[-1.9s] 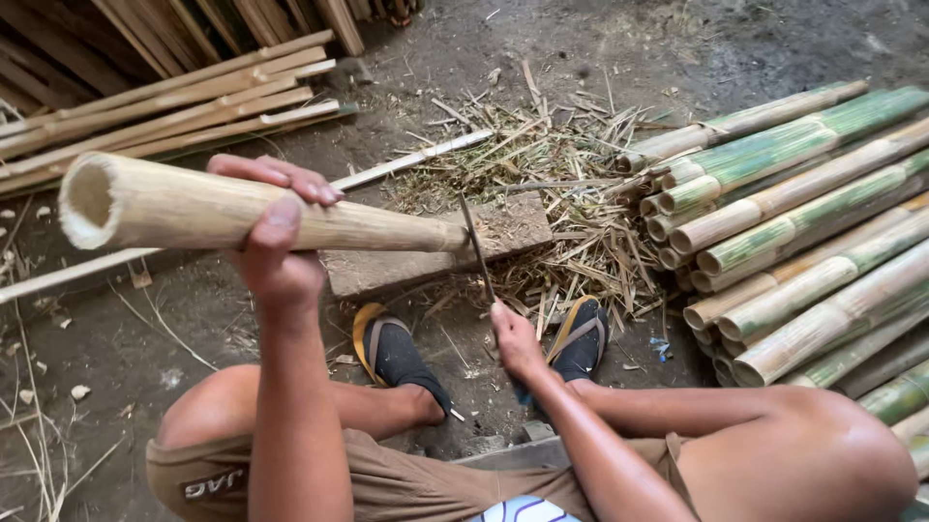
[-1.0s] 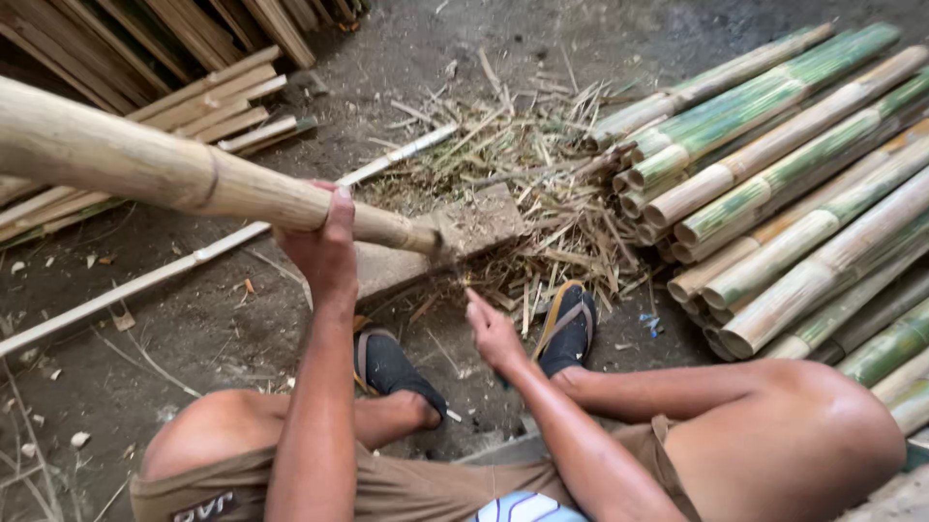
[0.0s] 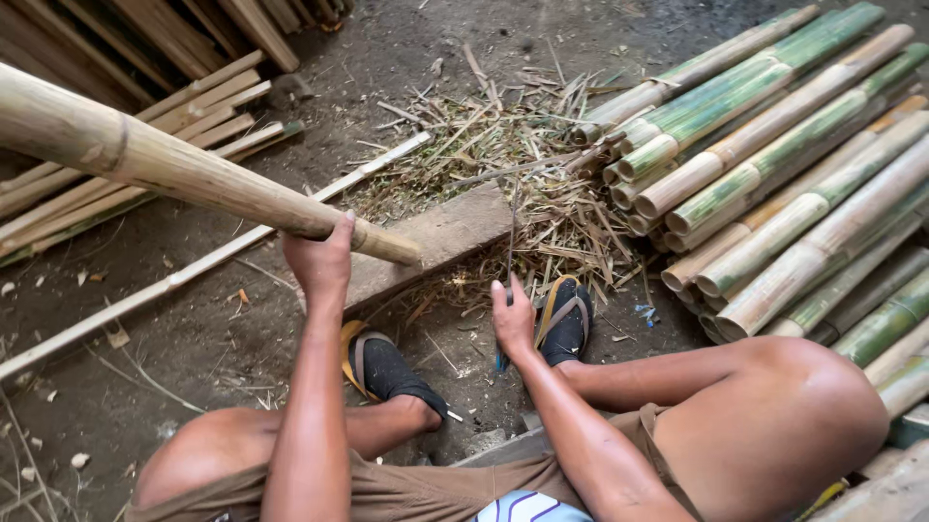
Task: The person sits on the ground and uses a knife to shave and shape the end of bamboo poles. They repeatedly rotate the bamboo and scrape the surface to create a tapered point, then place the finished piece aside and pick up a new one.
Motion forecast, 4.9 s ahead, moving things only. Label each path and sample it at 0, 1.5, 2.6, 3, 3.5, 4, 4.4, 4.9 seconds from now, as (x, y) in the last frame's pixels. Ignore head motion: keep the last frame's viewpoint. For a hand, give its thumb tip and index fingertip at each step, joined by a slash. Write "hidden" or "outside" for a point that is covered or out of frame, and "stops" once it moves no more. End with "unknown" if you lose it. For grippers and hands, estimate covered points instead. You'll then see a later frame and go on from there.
green bamboo pole: hidden (772, 215) (786, 190) (519, 95) (299, 162) (303, 131) (329, 219) (346, 282)
long knife with blue handle: (511, 261) (519, 243) (519, 243) (519, 243) (567, 229) (530, 204) (536, 250) (472, 328)
left hand: (352, 212)/(327, 205) outside (672, 274)/(688, 245) (545, 74)/(532, 50) (400, 166)/(386, 161) (392, 168)/(362, 141) (275, 137)/(243, 126) (268, 231)/(241, 241)
right hand: (493, 286)/(501, 273) (754, 245)/(792, 231) (694, 335)/(723, 306) (573, 300)/(591, 263) (542, 254)/(549, 243) (518, 231)/(528, 231) (510, 280)/(526, 265) (498, 366)/(483, 294)

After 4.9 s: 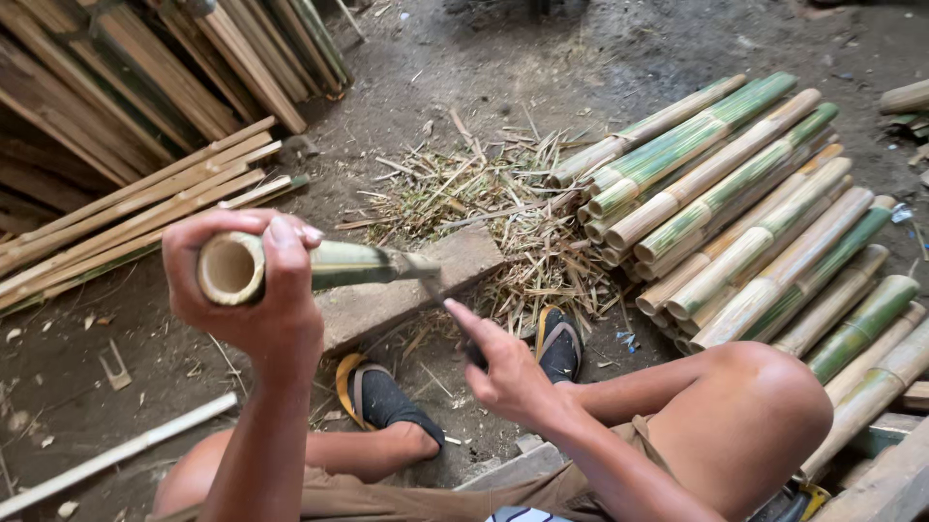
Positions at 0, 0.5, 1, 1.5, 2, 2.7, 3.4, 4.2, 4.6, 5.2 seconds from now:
green bamboo pole: (334, 265) (313, 275) (334, 285) (301, 289) (301, 305) (282, 309) (275, 295) (295, 303) (290, 295) (281, 291)
long knife with blue handle: (440, 297) (384, 288) (383, 293) (436, 296) (353, 310) (339, 317) (466, 299) (338, 314) (350, 311) (373, 301)
left hand: (271, 221)/(250, 229) (246, 244)/(227, 249) (273, 271)/(255, 267) (202, 283)/(181, 276) (200, 308)/(175, 311) (170, 306)/(153, 310) (147, 284)/(130, 294) (211, 282)/(183, 297) (192, 284)/(164, 299) (178, 287)/(147, 302)
right hand: (474, 362)/(456, 296) (450, 371)/(429, 306) (448, 385)/(437, 319) (459, 358)/(448, 308) (431, 398)/(410, 332) (432, 404)/(406, 337) (485, 341)/(475, 306) (423, 402)/(410, 338) (419, 396)/(410, 337) (418, 396)/(405, 332)

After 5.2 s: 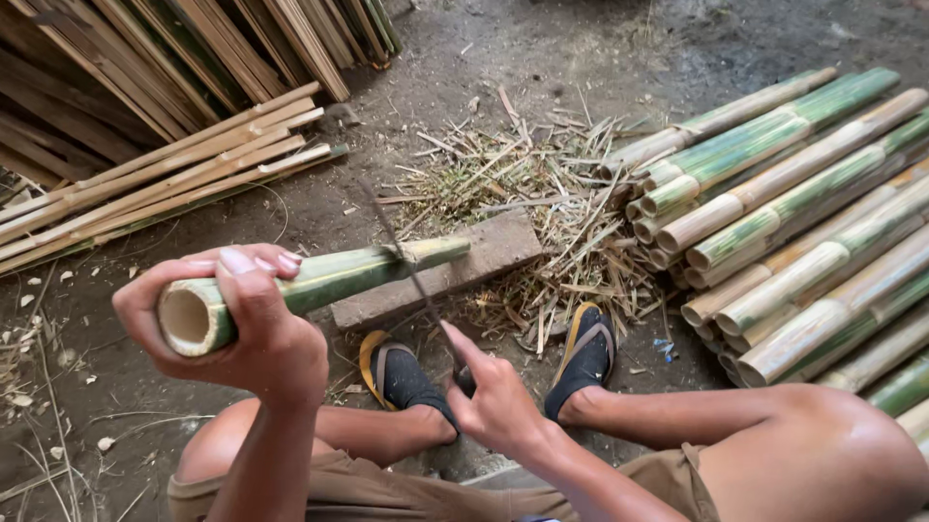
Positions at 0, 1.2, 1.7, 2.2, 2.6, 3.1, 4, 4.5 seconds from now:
green bamboo pole: (334, 278) (333, 273) (319, 270) (307, 268) (314, 259) (323, 296) (303, 307) (325, 300)
long knife with blue handle: (425, 297) (441, 306) (484, 293) (492, 296) (500, 287) (396, 326) (427, 313) (453, 304)
left hand: (235, 266)/(205, 279) (236, 252)/(196, 271) (212, 243)/(179, 260) (188, 240)/(164, 250) (210, 270)/(181, 246) (221, 274)/(206, 275) (195, 315)/(179, 312) (225, 309)/(205, 314)
right hand: (452, 391)/(445, 325) (453, 379)/(446, 314) (490, 354)/(490, 307) (498, 347)/(499, 306) (507, 344)/(512, 303) (466, 387)/(460, 337) (466, 374)/(459, 330) (488, 360)/(480, 328)

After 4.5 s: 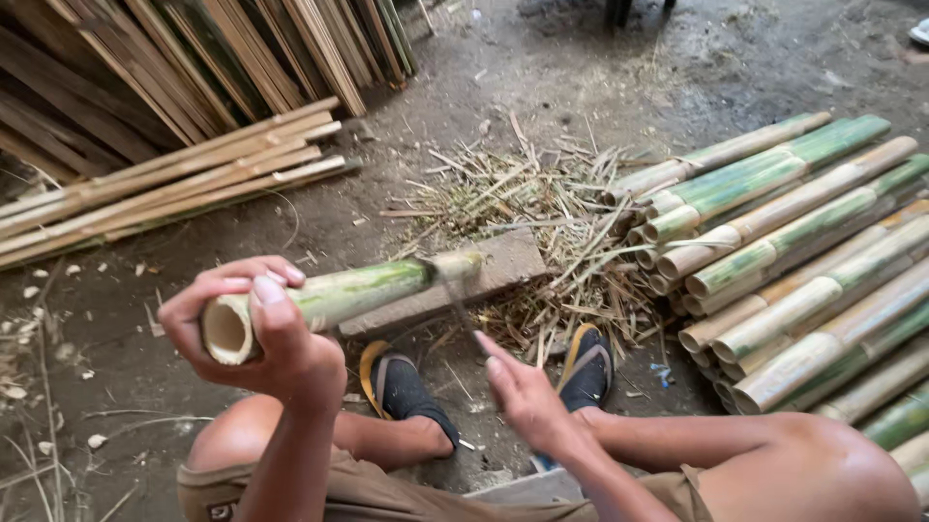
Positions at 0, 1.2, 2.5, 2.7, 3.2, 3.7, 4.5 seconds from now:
long knife with blue handle: (462, 312) (478, 307) (396, 325) (486, 294) (454, 315) (399, 336) (405, 335)
left hand: (261, 294)/(240, 298) (235, 269)/(212, 283) (236, 303)/(250, 289) (214, 290)/(231, 282) (222, 285)/(229, 287) (241, 265)/(220, 282) (259, 258)/(213, 284)
right hand: (494, 368)/(485, 337) (491, 347)/(487, 322) (475, 369)/(465, 334) (492, 330)/(487, 310) (480, 355)/(473, 325) (475, 377)/(464, 330) (464, 381)/(460, 338)

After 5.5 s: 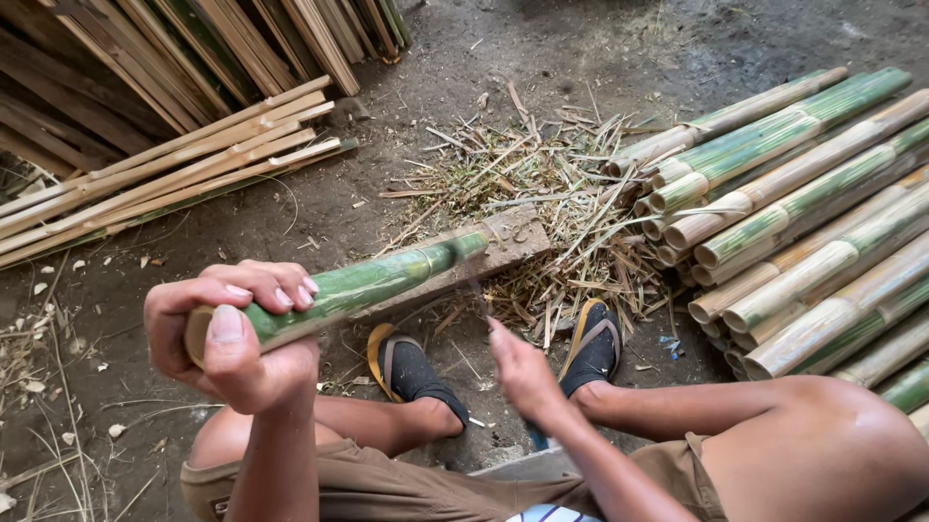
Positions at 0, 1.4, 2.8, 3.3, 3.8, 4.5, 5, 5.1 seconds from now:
green bamboo pole: (348, 287) (320, 279) (311, 277) (308, 276) (328, 285) (316, 284) stops
long knife with blue handle: (480, 302) (421, 293) (378, 315) (469, 297) (445, 300) (439, 303) (458, 290) (450, 293)
left hand: (233, 315)/(231, 297) (160, 284)/(155, 289) (168, 272)/(162, 285) (166, 296)/(187, 267) (201, 312)/(218, 288) (170, 300)/(191, 291) (157, 288)/(170, 291) (165, 286)/(172, 291)
right hand: (490, 338)/(487, 313) (454, 348)/(443, 312) (452, 366)/(443, 322) (488, 333)/(485, 318) (472, 350)/(463, 323) (460, 352)/(451, 318) (464, 333)/(460, 306) (465, 332)/(461, 306)

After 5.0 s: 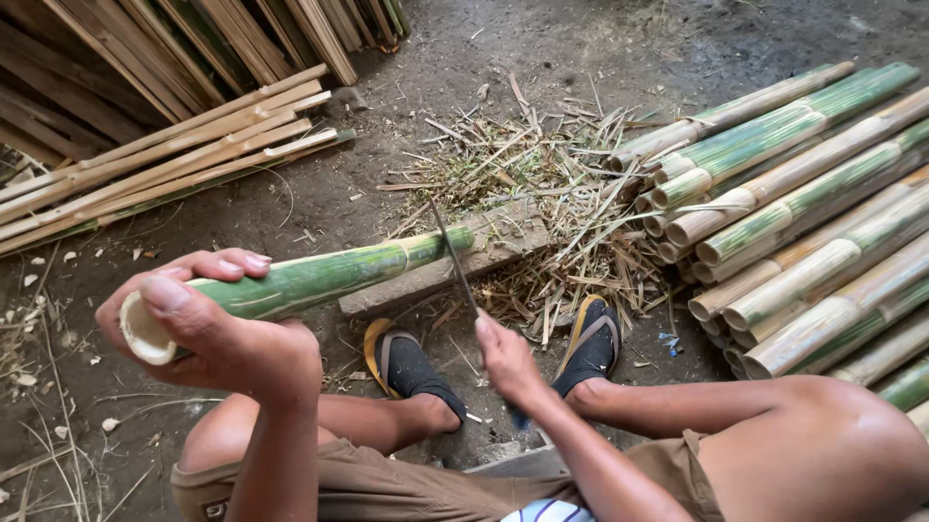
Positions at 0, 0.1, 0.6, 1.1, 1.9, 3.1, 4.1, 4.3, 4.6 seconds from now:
green bamboo pole: (316, 278) (315, 277) (316, 275) (310, 263) (318, 202) (616, 143) (815, 232) stops
long knife with blue handle: (464, 286) (457, 289) (415, 309) (447, 286) (495, 286) (515, 227) hidden hidden hidden
left hand: (159, 282)/(172, 284) (167, 281)/(174, 285) (208, 275)/(183, 279) (183, 236)/(169, 243) (254, 153)/(192, 141) (603, 207)/(604, 186) (734, 294)/(723, 289) (774, 286)/(757, 278) (855, 348)/(835, 337)
right hand: (470, 330)/(466, 301) (471, 328)/(467, 301) (465, 341)/(460, 306) (476, 327)/(472, 302) (509, 315)/(504, 315) (597, 229)/(611, 216) (787, 375)/(819, 386) (792, 407)/(800, 410) (737, 415)/(793, 427)

